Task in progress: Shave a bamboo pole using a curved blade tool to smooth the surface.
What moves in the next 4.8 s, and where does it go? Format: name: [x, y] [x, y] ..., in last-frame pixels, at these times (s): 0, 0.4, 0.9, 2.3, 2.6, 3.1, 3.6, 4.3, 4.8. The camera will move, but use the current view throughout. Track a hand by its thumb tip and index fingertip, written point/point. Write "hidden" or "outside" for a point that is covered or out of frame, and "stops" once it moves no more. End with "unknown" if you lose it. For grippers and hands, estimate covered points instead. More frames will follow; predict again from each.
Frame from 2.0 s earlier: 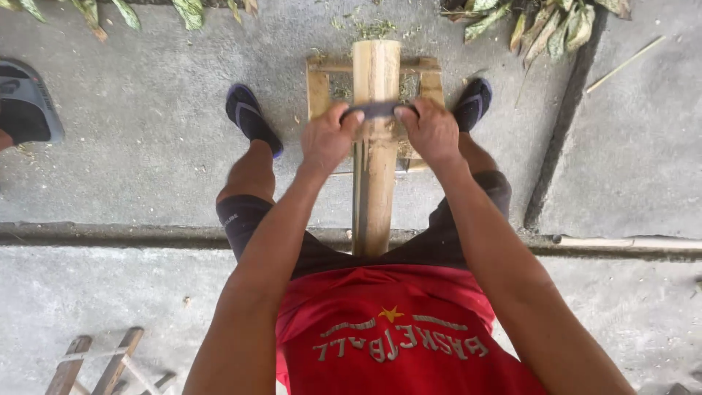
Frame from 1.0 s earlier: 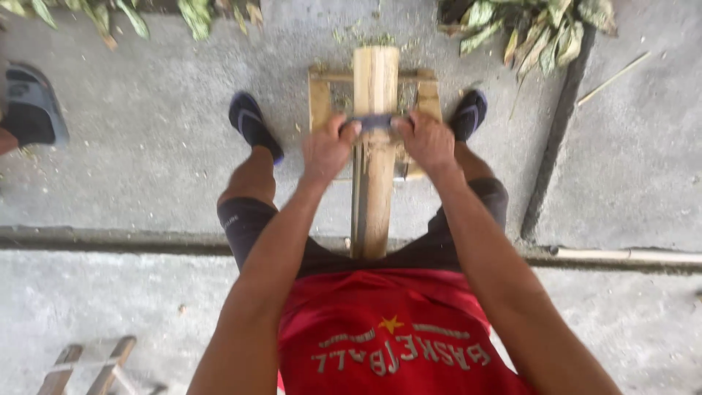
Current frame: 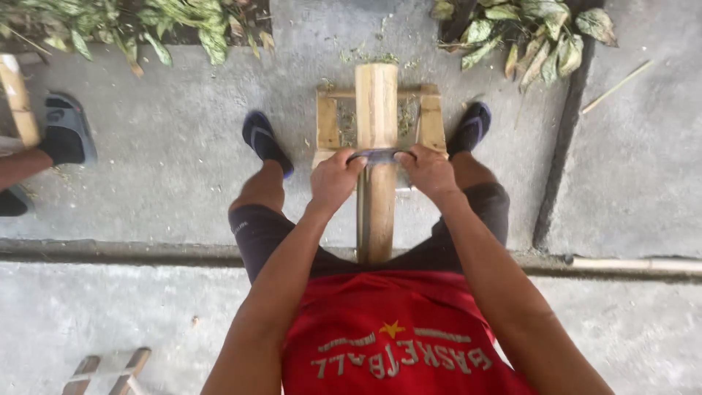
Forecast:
curved dark-bladed knife: [375, 156] [314, 193] [317, 196] [382, 144] [384, 135] [386, 113] [384, 126] [382, 114] [386, 119]
left hand: [362, 155]/[355, 152] [309, 216]/[312, 223] [310, 221]/[313, 229] [350, 146]/[357, 133] [361, 128]/[360, 123] [357, 112]/[358, 114] [365, 107]/[359, 113] stops
right hand: [399, 155]/[412, 157] [387, 160]/[393, 130] [369, 231]/[369, 211] [424, 122]/[419, 131] [430, 112]/[423, 119] [433, 95]/[426, 108] [428, 110]/[415, 112] [430, 102]/[421, 113] [429, 112]/[420, 116]

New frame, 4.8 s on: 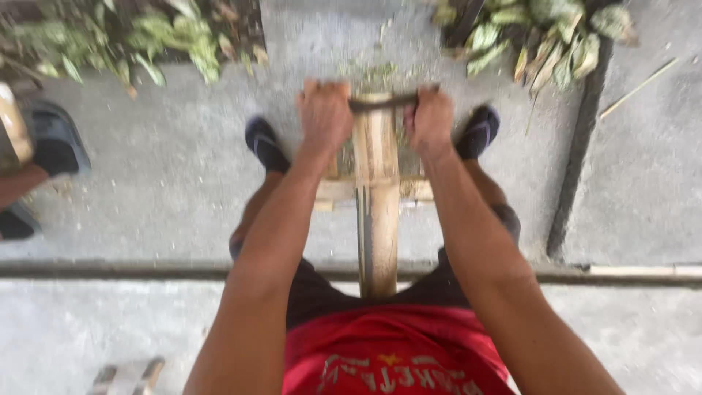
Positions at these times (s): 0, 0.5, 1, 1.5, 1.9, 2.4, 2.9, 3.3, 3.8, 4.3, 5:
curved dark-bladed knife: [375, 105] [370, 97] [371, 114] [374, 108] [373, 116] [371, 114] [371, 92] [375, 165] [376, 173] [363, 116] [365, 111]
left hand: [349, 92]/[344, 100] [347, 98]/[345, 100] [348, 105]/[345, 108] [354, 109]/[349, 111] [353, 105]/[347, 104] [339, 95]/[342, 95] [341, 78]/[343, 83] [362, 153]/[348, 158] [351, 162]/[346, 162] [351, 131]/[342, 119] [352, 117]/[346, 124]
right hand: [422, 95]/[413, 100] [424, 73]/[419, 76] [424, 79]/[412, 90] [430, 78]/[422, 96] [422, 90]/[403, 97] [423, 80]/[415, 93] [424, 80]/[414, 90] [425, 133]/[415, 138] [424, 149]/[415, 155] [418, 84]/[405, 101] [395, 106]/[405, 100]

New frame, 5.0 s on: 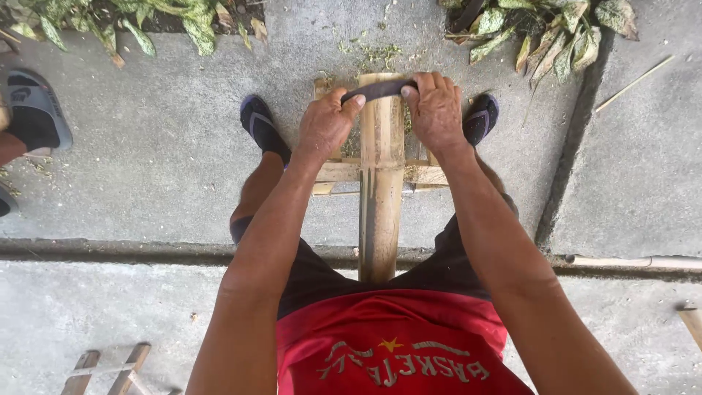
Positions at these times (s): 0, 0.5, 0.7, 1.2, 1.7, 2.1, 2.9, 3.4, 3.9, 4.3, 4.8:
curved dark-bladed knife: [374, 91] [377, 89] [376, 91] [377, 91] [376, 88] [375, 118] [382, 90] [375, 86] [374, 137] [379, 149] [378, 148]
left hand: [361, 96]/[354, 104] [361, 96]/[354, 96] [363, 100]/[355, 105] [362, 97]/[356, 105] [360, 103]/[351, 111] [358, 123]/[350, 127] [369, 96]/[360, 103] [360, 92]/[352, 102] [361, 143]/[356, 151] [365, 153]/[356, 158] [362, 153]/[354, 160]
right hand: [405, 86]/[414, 81] [404, 82]/[413, 82] [406, 82]/[412, 86] [407, 84]/[415, 82] [405, 81]/[416, 78] [402, 115]/[413, 112] [412, 86]/[421, 84] [402, 78]/[411, 73] [402, 132]/[411, 127] [407, 140]/[415, 139] [406, 135]/[415, 140]

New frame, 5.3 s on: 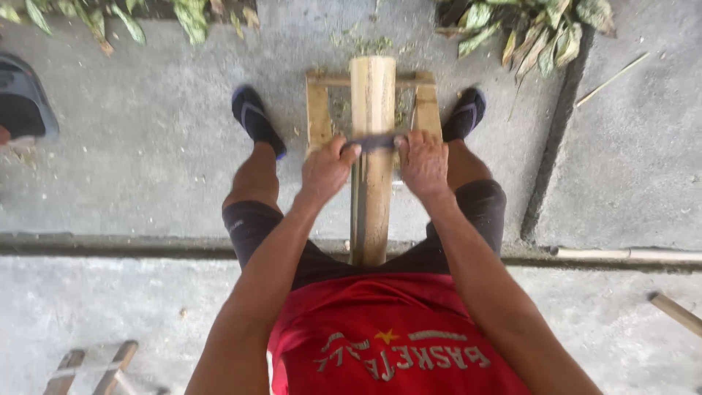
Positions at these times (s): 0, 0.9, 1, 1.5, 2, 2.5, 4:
curved dark-bladed knife: [373, 142] [319, 161] [302, 161] [313, 180] [328, 176] [335, 191] [322, 154]
thick shaved bamboo pole: [371, 163] [371, 163] [371, 163] [371, 163] [367, 195] [381, 177] [390, 144]
left hand: [357, 147]/[349, 158] [305, 189]/[311, 196] [295, 197]/[303, 203] [312, 207]/[313, 212] [322, 200]/[323, 204] [328, 209]/[328, 211] [320, 182]/[319, 189]
right hand: [399, 134]/[408, 137] [410, 112]/[412, 83] [379, 142]/[391, 100] [366, 214]/[368, 182] [366, 244]/[363, 231] [380, 233]/[396, 206] [371, 215]/[393, 182]

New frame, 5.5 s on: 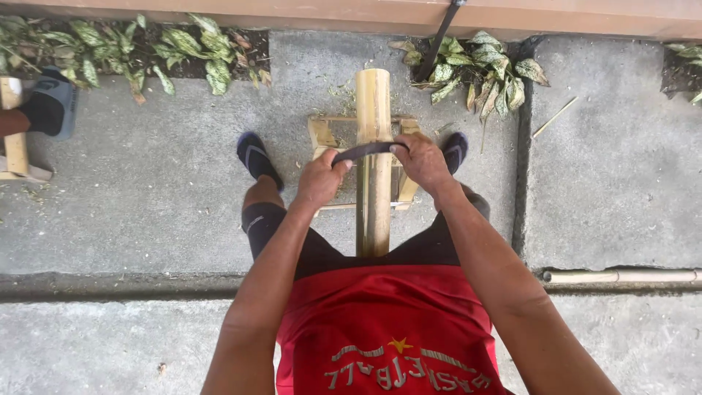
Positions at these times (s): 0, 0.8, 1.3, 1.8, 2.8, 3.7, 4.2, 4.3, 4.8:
curved dark-bladed knife: [365, 149] [360, 81] [359, 89] [360, 103] [358, 162] [362, 114] [361, 129] [360, 110] [363, 103]
left hand: [350, 163]/[346, 167] [348, 87]/[341, 94] [347, 95]/[338, 101] [349, 110]/[339, 115] [346, 170]/[337, 175] [351, 121]/[341, 121] [349, 136]/[339, 139] [348, 118]/[338, 120] [351, 114]/[344, 118]
right hand: [393, 150]/[395, 146] [387, 82]/[390, 81] [386, 86]/[391, 87] [387, 102]/[393, 98] [385, 156]/[390, 154] [386, 110]/[390, 109] [385, 125]/[390, 126] [386, 109]/[391, 111] [390, 98]/[392, 96]

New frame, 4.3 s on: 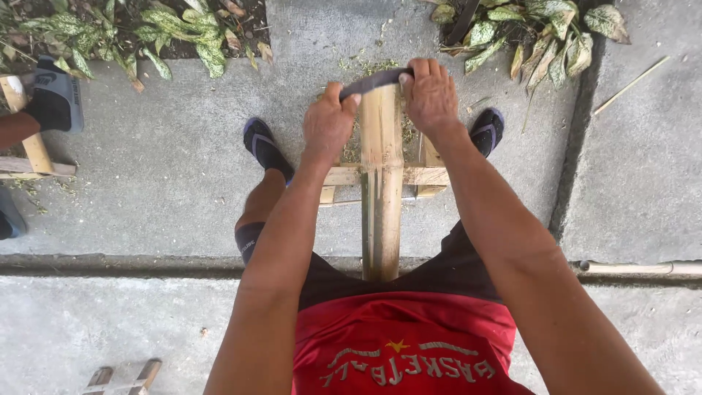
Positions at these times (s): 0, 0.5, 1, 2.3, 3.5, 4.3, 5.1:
curved dark-bladed knife: [371, 81] [373, 75] [377, 65] [376, 99] [370, 97] [372, 117] [376, 121]
left hand: [354, 97]/[343, 97] [357, 93]/[350, 95] [362, 82]/[353, 84] [361, 106]/[352, 111] [354, 112]/[350, 116] [354, 127]/[349, 132] [357, 127]/[347, 130]
right hand: [405, 78]/[412, 77] [408, 68]/[412, 60] [411, 64]/[419, 64] [411, 93]/[423, 98] [406, 86]/[418, 90] [406, 110]/[419, 110] [406, 107]/[410, 103]

